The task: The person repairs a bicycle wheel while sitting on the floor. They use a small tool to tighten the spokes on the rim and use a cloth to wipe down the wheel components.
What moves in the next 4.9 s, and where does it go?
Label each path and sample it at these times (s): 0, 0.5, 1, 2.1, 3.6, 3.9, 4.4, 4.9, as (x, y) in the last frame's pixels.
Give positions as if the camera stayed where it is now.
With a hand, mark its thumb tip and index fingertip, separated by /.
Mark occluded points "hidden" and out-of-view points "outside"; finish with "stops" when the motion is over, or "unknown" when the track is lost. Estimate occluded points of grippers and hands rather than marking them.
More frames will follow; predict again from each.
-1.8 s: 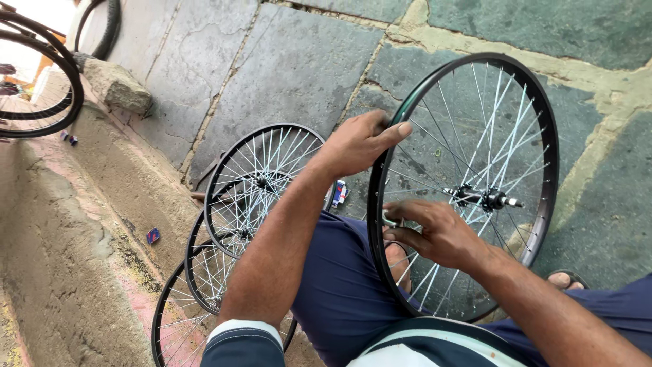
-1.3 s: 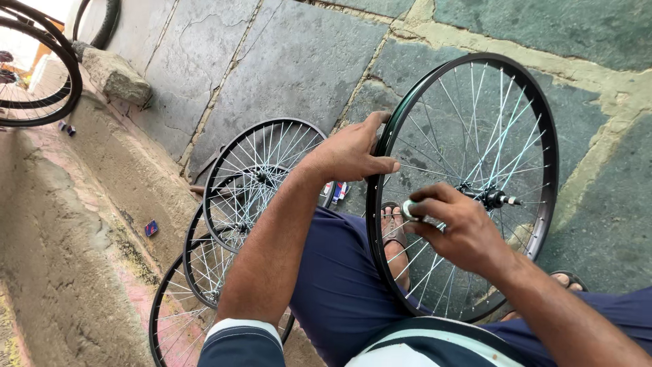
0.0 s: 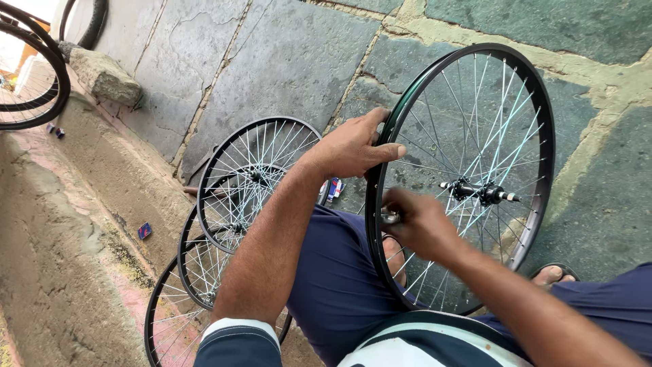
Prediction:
round metal spoke wrench: (390, 215) (391, 215) (392, 214) (406, 191) (387, 206) (385, 201) (389, 206) (391, 210)
left hand: (403, 150)/(386, 121) (402, 151)/(385, 118) (402, 150)/(385, 119) (396, 151)/(374, 134) (399, 139)/(375, 155) (399, 136)/(378, 154) (400, 138)/(379, 155) (411, 121)/(392, 109)
right hand: (388, 224)/(390, 205) (386, 226)/(383, 211) (386, 226)/(390, 212) (408, 215)/(406, 203) (380, 219)/(388, 204) (379, 219)/(383, 210) (381, 218)/(389, 195) (393, 226)/(395, 216)

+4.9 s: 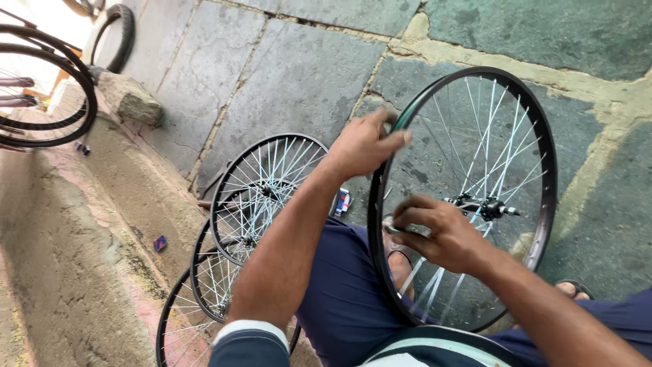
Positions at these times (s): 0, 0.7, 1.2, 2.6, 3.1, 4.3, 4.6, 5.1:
black-rimmed spoked bicycle wheel: (475, 205) (476, 206) (477, 202) (479, 205) (482, 207) (520, 225) (552, 229) outside
round metal spoke wrench: (392, 224) (393, 221) (393, 220) (409, 197) (398, 205) outside outside outside
left hand: (409, 139)/(392, 127) (393, 149)/(376, 176) (396, 149)/(378, 177) (399, 164)/(381, 168) (401, 158)/(382, 175) (500, 158)/(494, 168) (638, 176)/(604, 179) (570, 270)/(647, 231)
right hand: (394, 240)/(396, 229) (389, 231)/(392, 216) (388, 230)/(384, 213) (405, 214)/(407, 203) (393, 214)/(397, 198) outside outside outside

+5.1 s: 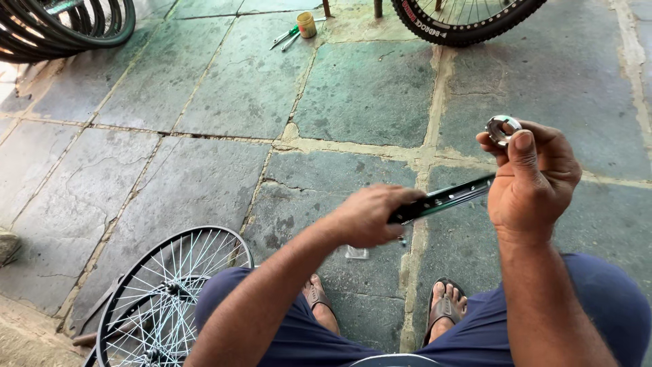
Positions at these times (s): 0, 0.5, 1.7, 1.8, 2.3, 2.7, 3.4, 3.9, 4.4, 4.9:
black-rimmed spoked bicycle wheel: (448, 199) (369, 223) (371, 245) (371, 238) (361, 230) (360, 227) (340, 229) (343, 230) (348, 227) (348, 226)
round metal spoke wrench: (502, 129) (479, 176) (310, 218) (304, 233) (305, 268) (305, 272) (294, 288) (294, 289) (299, 294) (299, 289)
left hand: (403, 229)/(424, 195) (341, 191)/(333, 162) (318, 223)/(305, 205) (312, 217)/(302, 204) (305, 209)/(297, 208) (303, 205)/(295, 215) (278, 214)/(267, 217) (279, 209)/(269, 212) (282, 208)/(273, 210) (284, 205)/(276, 208)
right hand: (523, 137)/(513, 136) (497, 180)/(485, 181) (318, 233)/(314, 221) (311, 247)/(309, 234) (304, 273)/(302, 266) (304, 280)/(303, 262) (303, 304)/(301, 292) (292, 304)/(289, 293) (299, 301)/(297, 288) (302, 300)/(290, 282)

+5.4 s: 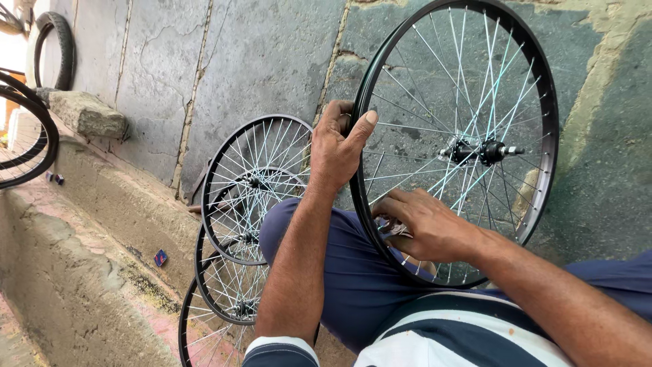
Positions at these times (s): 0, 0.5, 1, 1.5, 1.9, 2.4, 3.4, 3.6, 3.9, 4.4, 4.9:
round metal spoke wrench: (390, 229) (390, 206) (384, 215) (385, 214) (388, 217) (383, 213) (391, 194) (377, 203) (382, 206) (380, 201) (384, 207)
left hand: (373, 112)/(361, 109) (367, 140)/(354, 135) (369, 131)/(355, 146) (370, 130)/(357, 144) (372, 131)/(358, 143) (374, 131)/(359, 144) (366, 139)/(352, 143) (370, 140)/(356, 143) (372, 140)/(359, 141) stops
right hand: (387, 243)/(374, 215) (398, 227)/(392, 215) (384, 224)/(382, 206) (388, 227)/(374, 202) (382, 226)/(379, 214) (386, 226)/(393, 216) (391, 211)/(390, 201) (380, 207)/(374, 200) (382, 215)/(379, 191) (376, 223)/(377, 208) (386, 216)/(388, 195)

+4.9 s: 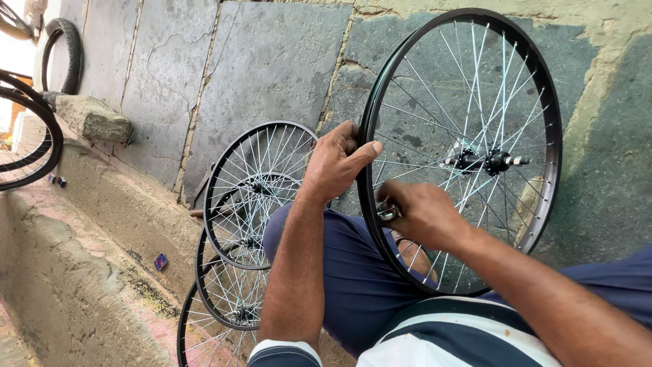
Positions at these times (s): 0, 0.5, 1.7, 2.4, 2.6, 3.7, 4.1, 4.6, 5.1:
round metal spoke wrench: (387, 212) (384, 206) (401, 196) (389, 209) (387, 208) (385, 207) (382, 211) (380, 195) (385, 201)
left hand: (379, 145)/(366, 146) (380, 145)/(368, 146) (377, 147)/(356, 115) (380, 146)/(360, 120) (381, 147)/(362, 119) (383, 148)/(359, 116) (379, 108)/(362, 93) (374, 145)/(361, 138) (378, 146)/(365, 136)
right hand: (389, 221)/(391, 201) (381, 228)/(381, 213) (403, 214)/(399, 201) (387, 224)/(380, 198) (388, 223)/(393, 216) (387, 220)/(390, 211) (384, 219)/(383, 209) (386, 203)/(383, 198) (380, 219)/(379, 202)

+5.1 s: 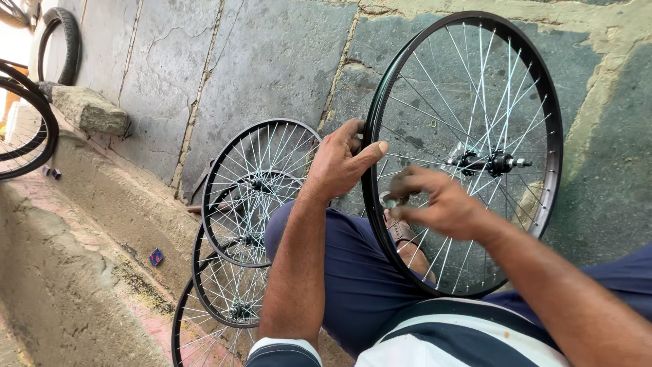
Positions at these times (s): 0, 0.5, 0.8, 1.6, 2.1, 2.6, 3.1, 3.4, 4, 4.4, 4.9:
round metal spoke wrench: (389, 202) (393, 205) (393, 205) (395, 204) (395, 207) (387, 200) (390, 199) (389, 197) (395, 198) (398, 196) (404, 181)
left hand: (384, 146)/(370, 135) (387, 145)/(372, 134) (387, 146)/(373, 132) (391, 143)/(377, 132) (392, 124)/(373, 112) (384, 149)/(368, 151) (390, 147)/(374, 149) (390, 146)/(374, 150) (393, 148)/(375, 151) (394, 136)/(378, 140) (386, 140)/(366, 140)
right hand: (383, 219)/(383, 202) (397, 214)/(397, 198) (395, 216)/(398, 198) (391, 222)/(388, 193) (402, 217)/(399, 210) (393, 200)/(386, 197) (390, 214)/(394, 199) (384, 212)/(385, 207) (394, 214)/(387, 191) (391, 216)/(387, 184) (405, 204)/(405, 189)

